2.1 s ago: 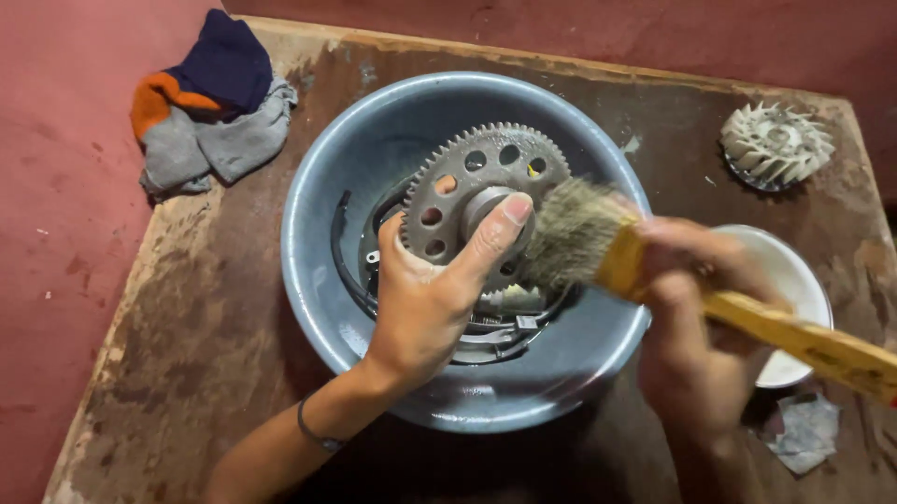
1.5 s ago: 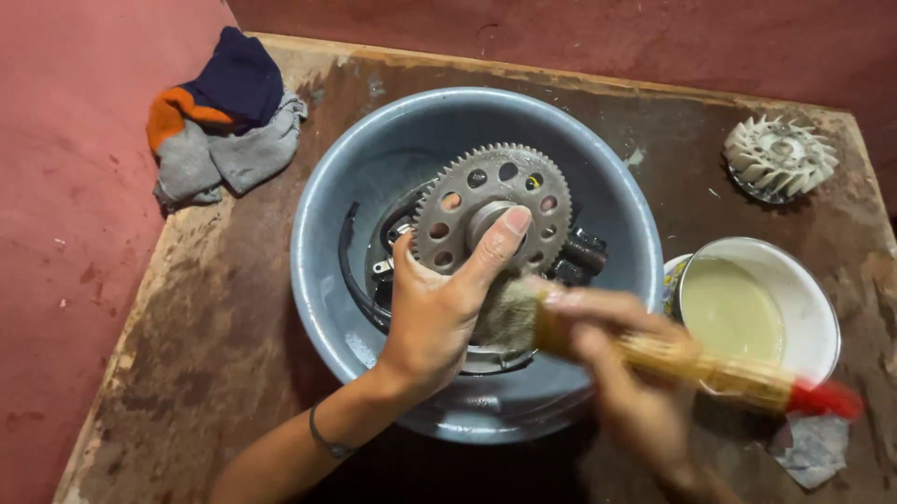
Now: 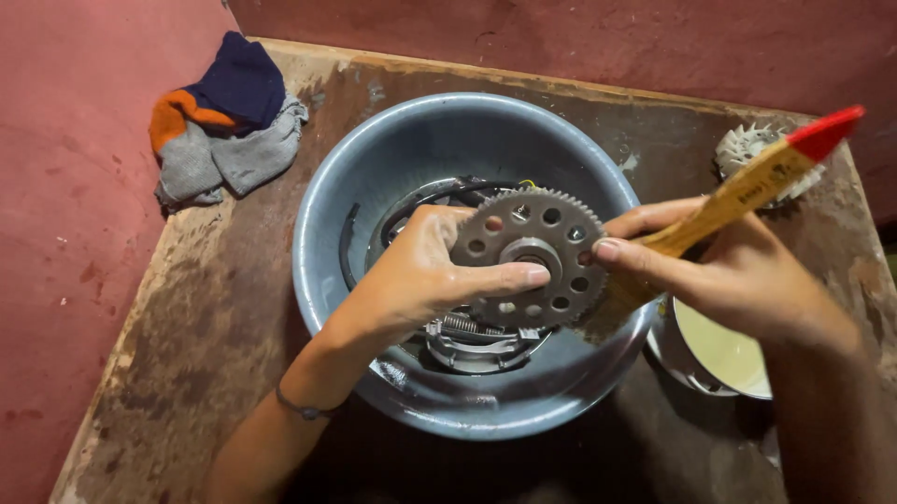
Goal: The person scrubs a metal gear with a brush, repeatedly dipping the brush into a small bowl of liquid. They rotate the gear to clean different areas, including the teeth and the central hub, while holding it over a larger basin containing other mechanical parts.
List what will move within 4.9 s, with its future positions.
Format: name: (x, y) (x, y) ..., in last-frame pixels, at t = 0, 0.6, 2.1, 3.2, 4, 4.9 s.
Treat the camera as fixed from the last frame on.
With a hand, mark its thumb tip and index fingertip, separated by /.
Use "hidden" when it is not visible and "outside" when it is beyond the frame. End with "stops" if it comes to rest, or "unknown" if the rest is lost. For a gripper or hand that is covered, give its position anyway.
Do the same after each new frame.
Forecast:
metal gear with holes: (528, 259) (499, 226) (497, 219) (496, 239) (486, 225) (489, 219)
yellow paintbrush with red tip: (708, 217) (706, 262) (677, 302) (697, 271) (661, 325) hidden
left hand: (536, 276)/(548, 245) (524, 229)/(531, 210) (522, 223)/(526, 211) (523, 239)/(527, 217) (508, 227)/(512, 207) (501, 220)/(508, 197)
right hand: (610, 250)/(601, 244) (669, 207)/(657, 200) (625, 261)/(618, 241) (641, 238)/(626, 224) (606, 278)/(591, 265) unknown

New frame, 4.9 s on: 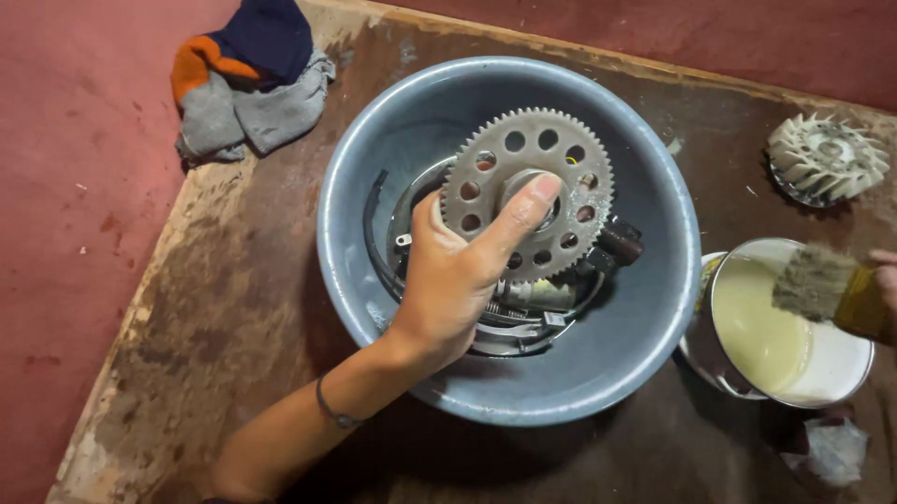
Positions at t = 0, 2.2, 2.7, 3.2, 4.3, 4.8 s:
metal gear with holes: (527, 195) (524, 207) (545, 203) stops
yellow paintbrush with red tip: hidden (862, 312) (629, 339) (577, 375) (595, 393) (648, 379)
left hand: (541, 196)/(549, 170) (541, 203)/(551, 176) (480, 165)/(568, 172) (478, 166)/(559, 175) (486, 171)/(567, 174) (473, 171)/(553, 169)

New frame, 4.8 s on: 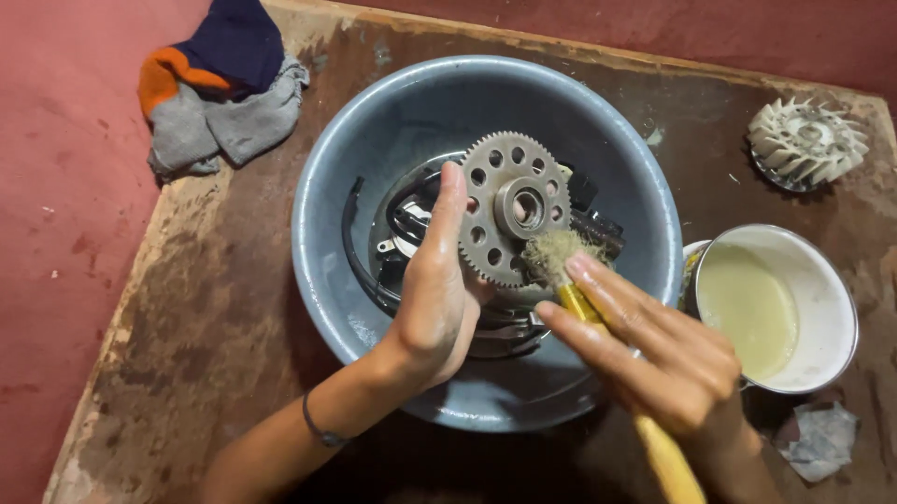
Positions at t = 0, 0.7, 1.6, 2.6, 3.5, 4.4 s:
metal gear with holes: (516, 209) (516, 211) (524, 215) (525, 223) (529, 237) (519, 225)
yellow paintbrush with red tip: (619, 378) (652, 362) (638, 388) (688, 387) (713, 321) (720, 314)
left hand: (444, 175)/(525, 170) (444, 173)/(526, 169) (448, 177)/(529, 169) (528, 213)/(552, 215) (534, 230)/(552, 218) (509, 206)/(542, 202)
right hand: (573, 352)/(541, 311) (599, 336)/(564, 302) (586, 351)/(552, 318) (655, 257)/(653, 239) (630, 250)/(633, 223) (646, 257)/(642, 246)

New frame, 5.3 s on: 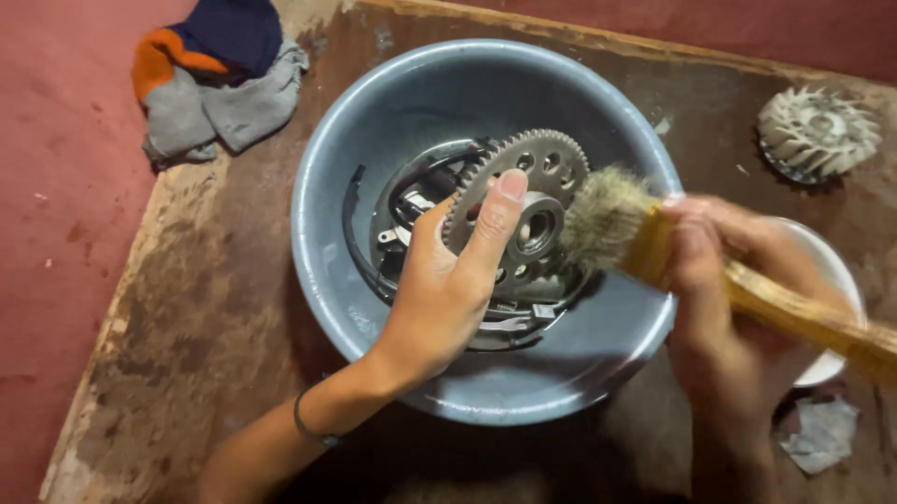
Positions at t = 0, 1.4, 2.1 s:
metal gear with holes: (524, 213) (499, 197) (491, 201)
yellow paintbrush with red tip: (732, 284) (606, 324) (724, 361)
left hand: (511, 184)/(551, 185) (487, 240)/(457, 198) (490, 224)/(503, 176)
right hand: (659, 247)/(652, 230) (561, 271)/(546, 245) (603, 279)/(618, 254)

